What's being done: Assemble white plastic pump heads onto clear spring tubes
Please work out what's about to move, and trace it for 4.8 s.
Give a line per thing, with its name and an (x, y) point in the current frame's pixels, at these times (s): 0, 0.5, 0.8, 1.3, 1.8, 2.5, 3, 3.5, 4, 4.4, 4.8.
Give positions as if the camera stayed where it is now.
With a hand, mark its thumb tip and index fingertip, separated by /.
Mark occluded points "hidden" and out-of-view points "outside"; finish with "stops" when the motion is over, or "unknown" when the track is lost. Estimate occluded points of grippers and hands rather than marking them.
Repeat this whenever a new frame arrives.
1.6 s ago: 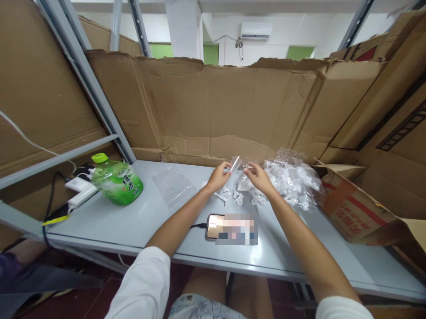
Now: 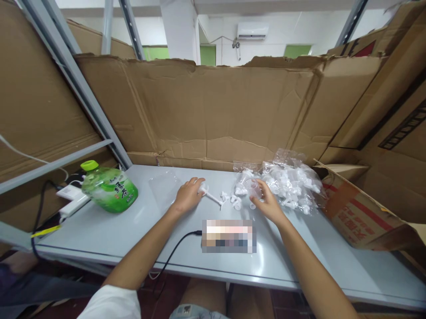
small white nozzle tip: (224, 196) (224, 194) (234, 191) (229, 191) (229, 195) (230, 195) (229, 196) (228, 195) (233, 199) (230, 198) (229, 194)
left hand: (202, 192)/(205, 181) (224, 195)/(228, 192) (235, 194)/(232, 190) (234, 194)/(230, 190) (236, 199)/(233, 193) (234, 198)/(231, 193) (234, 200)/(229, 194) (234, 198)/(229, 196) (233, 196)/(230, 203) (229, 192)/(229, 203) (235, 198)/(230, 191)
right hand: (251, 196)/(253, 181) (252, 194)/(256, 185) (253, 191)/(258, 182) (250, 194)/(255, 187) (249, 197)/(255, 186) (250, 198)/(256, 186) (249, 195)/(253, 189) (247, 198)/(254, 189) (247, 204)/(254, 189) (245, 207)/(251, 190) (248, 200)/(255, 188)

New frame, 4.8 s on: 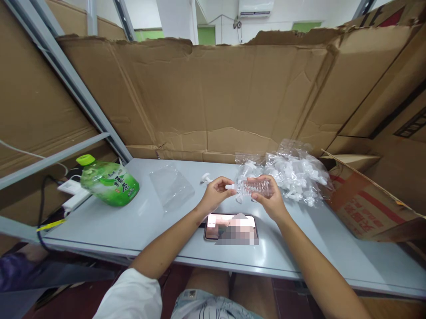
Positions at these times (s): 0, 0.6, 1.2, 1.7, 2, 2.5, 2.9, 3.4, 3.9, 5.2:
left hand: (238, 191)/(232, 185) (233, 193)/(234, 191) (234, 190)/(233, 181) (236, 193)/(238, 188) (233, 196)/(240, 192) (235, 193)/(233, 192) (235, 194)/(235, 189) (231, 194)/(236, 194) (235, 189)/(232, 190) (235, 193)/(232, 192)
right hand: (251, 194)/(259, 181) (252, 191)/(256, 182) (253, 187)/(258, 181) (254, 186)/(255, 182) (253, 187)/(254, 183) stops

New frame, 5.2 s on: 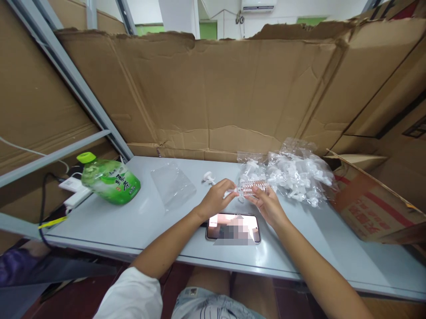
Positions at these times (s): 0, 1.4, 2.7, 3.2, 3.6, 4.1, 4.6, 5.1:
clear ribbed tube: (253, 187) (253, 186) (253, 188) (254, 189) (254, 183) (261, 183) (251, 186) (250, 186)
white pump head with plunger rod: (208, 177) (208, 177) (208, 177) (208, 177) (208, 177) (212, 180) (216, 171) (216, 173)
left hand: (238, 193)/(235, 192) (238, 187)/(235, 188) (240, 193)/(236, 190) (239, 193)/(232, 193) (238, 191)/(232, 189) (212, 177)/(205, 168) (216, 171)/(212, 170) (223, 175)/(214, 163)
right hand: (254, 186)/(255, 184) (255, 185)/(256, 184) (256, 184)/(255, 186) (254, 188)/(256, 185) (257, 186)/(255, 181) (254, 188)/(259, 172) (249, 192)/(252, 180) (249, 192)/(250, 179)

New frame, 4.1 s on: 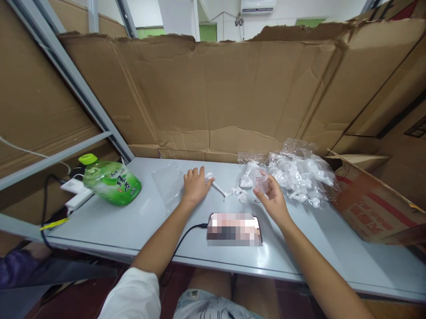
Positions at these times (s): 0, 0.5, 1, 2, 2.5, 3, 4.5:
clear ribbed tube: (262, 184) (251, 186) (251, 187) (247, 189) (246, 190) (244, 192) hidden
white pump head with plunger rod: (212, 181) (216, 172) (217, 174) (233, 186) (232, 189) (232, 191) hidden
left hand: (213, 178)/(206, 169) (217, 172)/(213, 171) (223, 176)/(215, 164) (226, 189)/(237, 179) (236, 198)/(238, 182) (236, 200)/(238, 186) (245, 213)/(250, 216)
right hand: (255, 189)/(260, 173) (249, 193)/(253, 181) (250, 193)/(251, 180) (249, 195)/(246, 183) (250, 196)/(245, 185) (247, 201)/(242, 187) (242, 198)/(237, 198)

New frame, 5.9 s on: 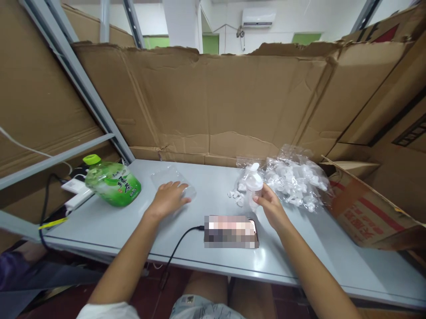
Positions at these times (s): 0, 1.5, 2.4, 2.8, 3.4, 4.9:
clear ribbed tube: (253, 194) (232, 199) (230, 204) (226, 204) (228, 199) hidden
white pump head with plunger rod: (254, 178) (243, 196) (241, 205) (240, 207) (240, 202) (238, 199)
clear plastic bag: (172, 183) (204, 183) (201, 186) (199, 185) (196, 185) (204, 191)
left hand: (189, 197)/(189, 186) (205, 204)/(208, 206) (203, 204)/(207, 202) (203, 200)/(206, 203) (212, 191)/(213, 193) (233, 196)/(233, 198)
right hand: (254, 195)/(251, 183) (254, 195)/(243, 186) (246, 207)/(237, 196) (244, 210)/(234, 198) (247, 209)/(238, 198) (241, 203)/(241, 201)

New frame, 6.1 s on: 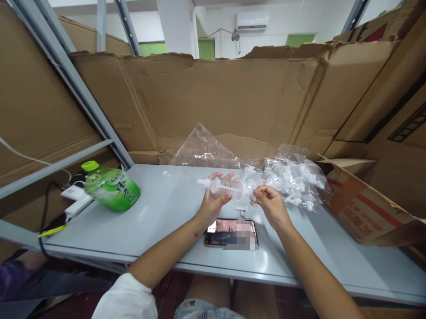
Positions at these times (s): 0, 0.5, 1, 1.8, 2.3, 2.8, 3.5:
clear ribbed tube: (226, 188) (227, 187) (203, 187) (226, 197) (245, 190) (266, 188) (273, 182)
small white nozzle tip: (203, 183) (202, 184) (180, 183) (206, 203) (230, 201) hidden hidden
white pump head with plunger rod: (246, 191) (247, 188) (225, 190) (246, 191) (260, 181) (276, 171) hidden
clear plastic bag: (208, 161) (207, 164) (205, 176) (237, 186) (269, 169) (284, 160) (261, 158)
left hand: (229, 193)/(222, 174) (231, 194)/(224, 177) (231, 193)/(230, 180) (254, 209)/(246, 181) (225, 191)/(227, 184) (247, 210)/(253, 192) (237, 204)/(240, 198)
right hand: (255, 190)/(257, 193) (260, 189)/(266, 185) (253, 200)/(240, 197) (259, 189)/(257, 188) (275, 180)/(270, 176) (268, 183)/(271, 174) (269, 192)/(275, 168)

